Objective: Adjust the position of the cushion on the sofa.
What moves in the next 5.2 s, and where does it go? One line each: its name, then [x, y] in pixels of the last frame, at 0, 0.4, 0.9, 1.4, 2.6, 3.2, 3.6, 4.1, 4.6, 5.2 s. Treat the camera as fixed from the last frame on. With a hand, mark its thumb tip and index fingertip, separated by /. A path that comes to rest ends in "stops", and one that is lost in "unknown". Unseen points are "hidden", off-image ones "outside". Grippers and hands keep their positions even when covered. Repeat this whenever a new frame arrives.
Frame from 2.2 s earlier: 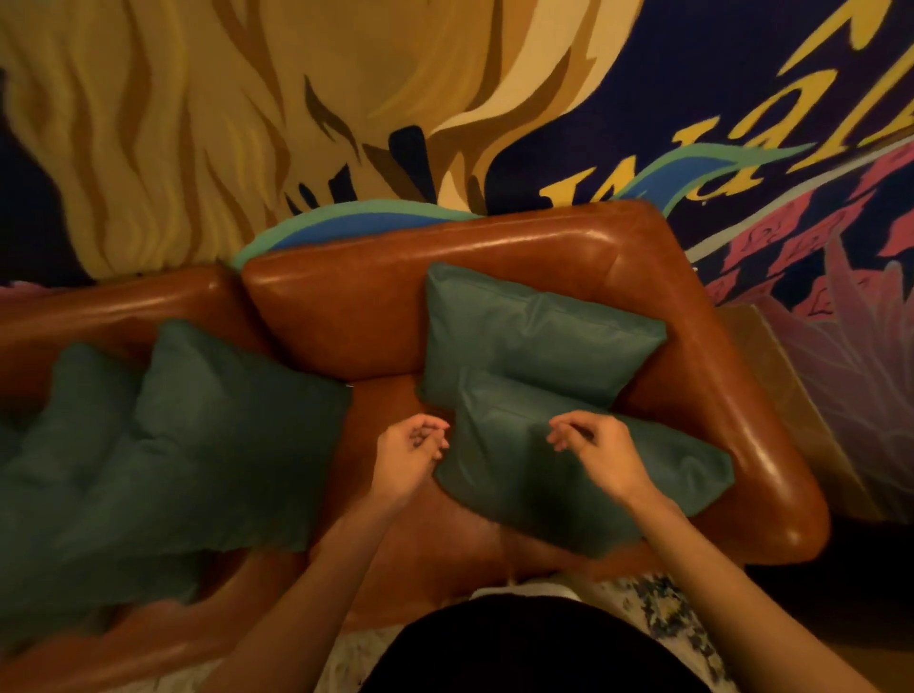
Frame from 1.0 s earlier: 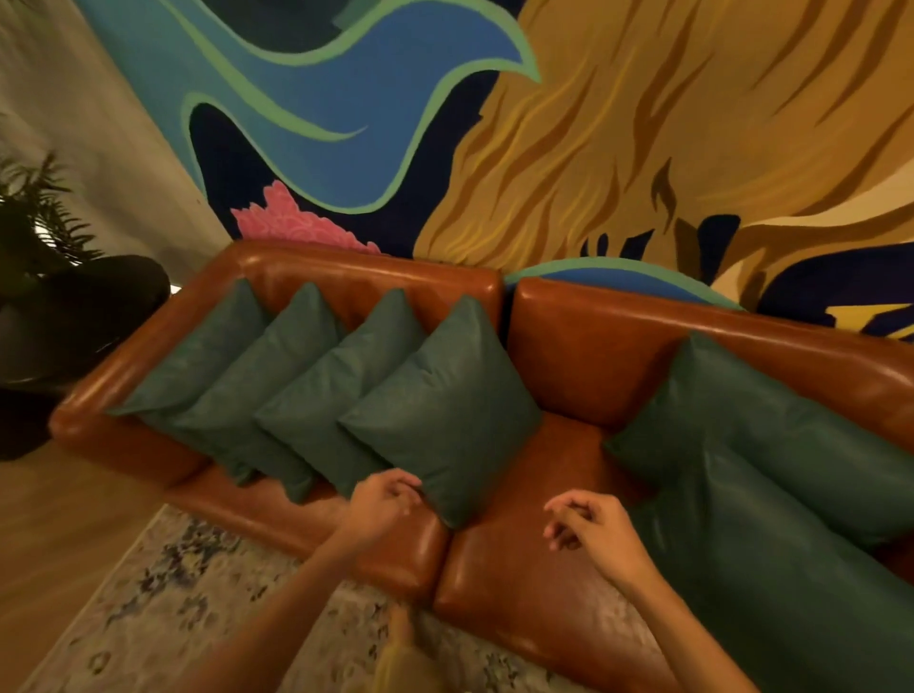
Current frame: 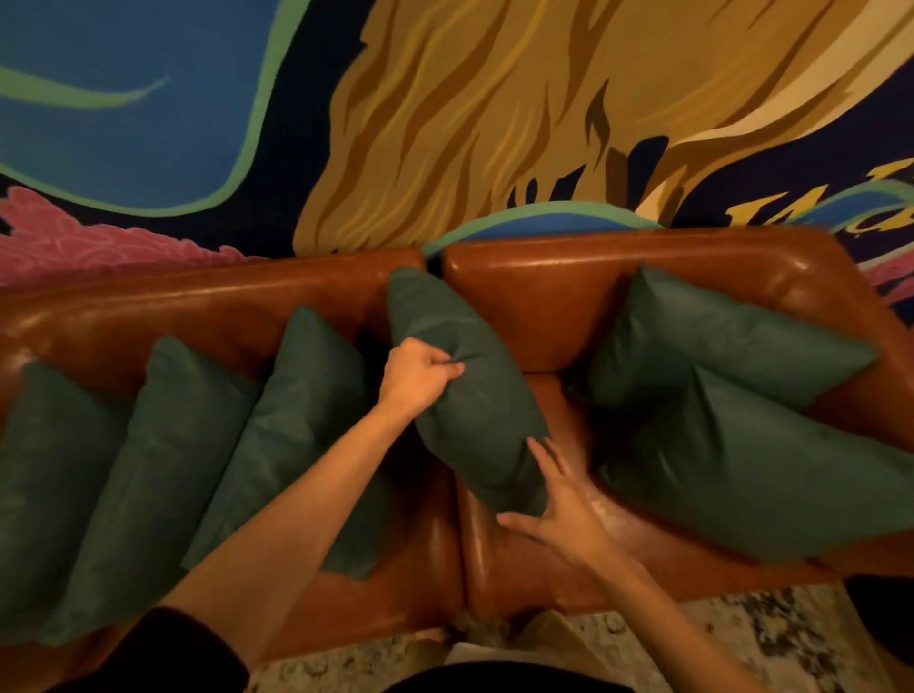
dark green cushion: [471, 393] [524, 422] [571, 352] [562, 331] [538, 335] [519, 415] [522, 371] [501, 340] [503, 339] [455, 352]
dark green cushion: [293, 436] [293, 436] [293, 436] [293, 436] [293, 436] [293, 436] [293, 436] [323, 442] [333, 465] [319, 538]
left hand: [460, 368]/[452, 377] [478, 338]/[478, 353] [382, 343]/[385, 362] [375, 317]/[392, 323] [423, 351]/[452, 366] [372, 389]/[396, 396] [417, 375]/[400, 374] [322, 422]/[252, 404] [328, 453]/[279, 439] [294, 543]/[261, 505]
right hand: [495, 522]/[527, 446] [560, 420]/[565, 378] [629, 289]/[626, 261] [604, 266]/[604, 225] [606, 242]/[610, 240] [628, 344]/[622, 350] [627, 329]/[614, 335] [549, 285]/[546, 330] [495, 346]/[510, 278] [435, 338]/[434, 299]

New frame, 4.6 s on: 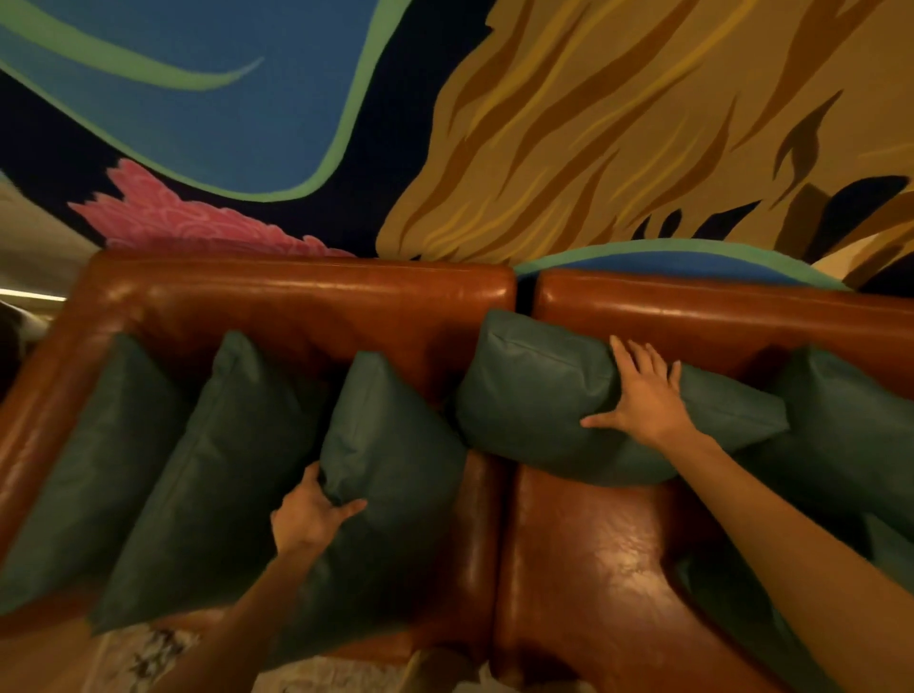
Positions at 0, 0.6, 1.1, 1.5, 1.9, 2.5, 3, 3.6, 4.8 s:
dark green cushion: [593, 403] [529, 404] [522, 405] [524, 401] [525, 412] [525, 412] [525, 412] [525, 412] [532, 399]
dark green cushion: [374, 500] [345, 575] [351, 559] [346, 573] [350, 590] [447, 573] [521, 557] [534, 530] [535, 522]
left hand: [367, 502]/[323, 469] [316, 594]/[294, 535] [339, 598]/[303, 515] [343, 581]/[322, 519] [297, 623]/[280, 576] [283, 578]/[276, 585] [380, 513]/[361, 501] [390, 492]/[380, 483] [422, 360]/[410, 362]
right hand: [582, 423]/[619, 338] [510, 392]/[519, 341] [445, 406]/[445, 340] [426, 437]/[411, 373] [391, 475]/[406, 459] [563, 508]/[572, 517] [662, 539]/[668, 545] [689, 511]/[693, 512] [663, 371]/[667, 382]

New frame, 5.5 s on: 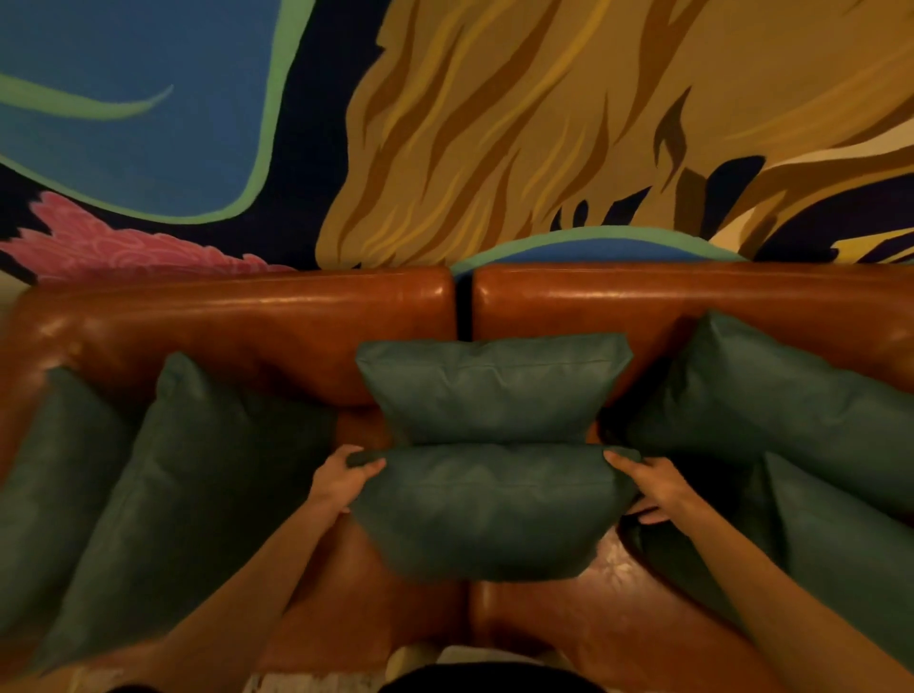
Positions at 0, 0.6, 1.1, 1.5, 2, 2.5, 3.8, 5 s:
dark green cushion: [186, 493] [186, 493] [186, 493] [186, 493] [186, 493] [186, 493] [186, 486] [281, 476]
left hand: [385, 462]/[367, 454] [384, 461]/[362, 464] [379, 466]/[364, 468] [365, 463]/[352, 462] [375, 474]/[384, 463] [308, 514]/[322, 511] [111, 515]/[96, 491] [158, 535]/[170, 523]
right hand: [604, 458]/[621, 472] [618, 464]/[640, 471] [640, 472]/[651, 477] [625, 462]/[641, 466] [559, 467]/[552, 467] [360, 474]/[344, 495] [216, 502]/[199, 519] [237, 462]/[256, 458]

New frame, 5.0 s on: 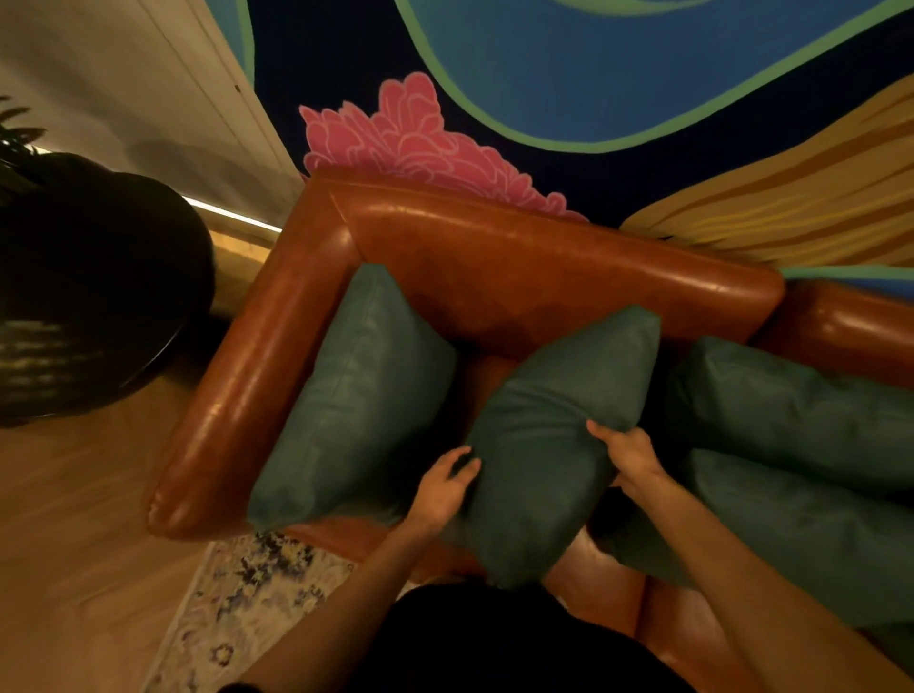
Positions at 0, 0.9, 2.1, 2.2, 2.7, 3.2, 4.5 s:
dark green cushion: [557, 436] [566, 371] [513, 463] [506, 461] [490, 457] [502, 481] [519, 486]
dark green cushion: [357, 400] [357, 400] [372, 393] [373, 393] [372, 393] [392, 389] [441, 380]
left hand: [478, 466]/[472, 454] [414, 425]/[411, 441] [370, 405]/[301, 366] [373, 408]/[310, 368] [386, 440]/[324, 374] [382, 415]/[351, 352] [322, 391]/[324, 384]
right hand: [583, 424]/[590, 423] [666, 324]/[659, 320] [565, 476]/[568, 403] [574, 496]/[539, 419] [517, 428]/[491, 401] [543, 478]/[517, 448] [550, 325]/[555, 331]

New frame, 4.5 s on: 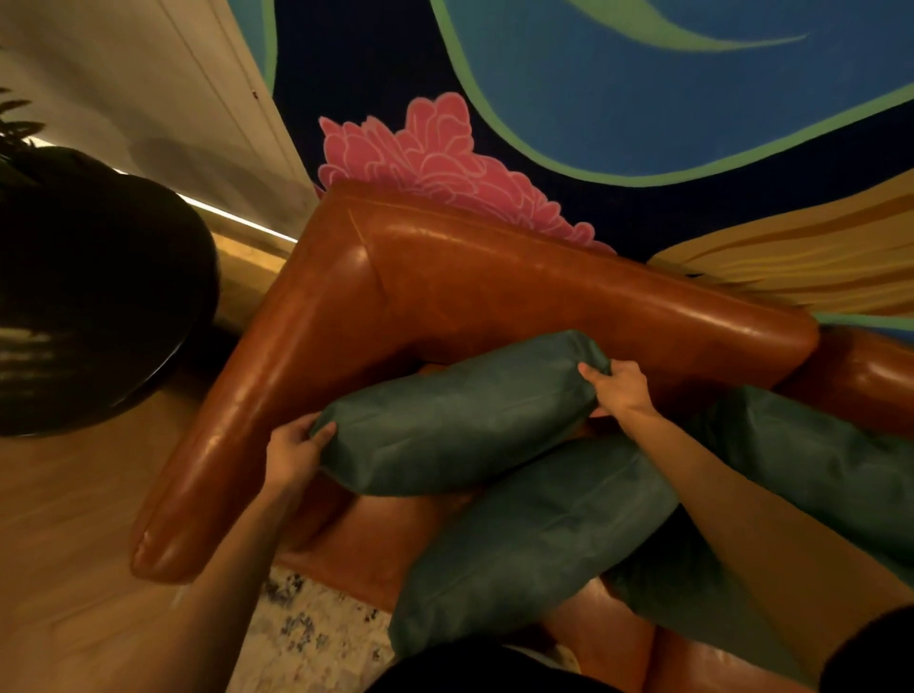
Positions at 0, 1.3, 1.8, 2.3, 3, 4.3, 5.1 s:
dark green cushion: [528, 543] [528, 543] [528, 535] [503, 549] [474, 492] stops
dark green cushion: [460, 417] [470, 381] [482, 382] stops
left hand: [333, 426]/[336, 419] [350, 339]/[350, 338] [379, 615]/[383, 608] [383, 631]/[387, 595] [349, 483]/[342, 471] [464, 530]/[448, 435] [448, 526]/[442, 423]
right hand: [579, 365]/[582, 371] [593, 341]/[601, 355] [640, 447]/[653, 429] [669, 498]/[667, 500] [620, 460]/[634, 457] [531, 533]/[529, 439] [545, 517]/[534, 429]

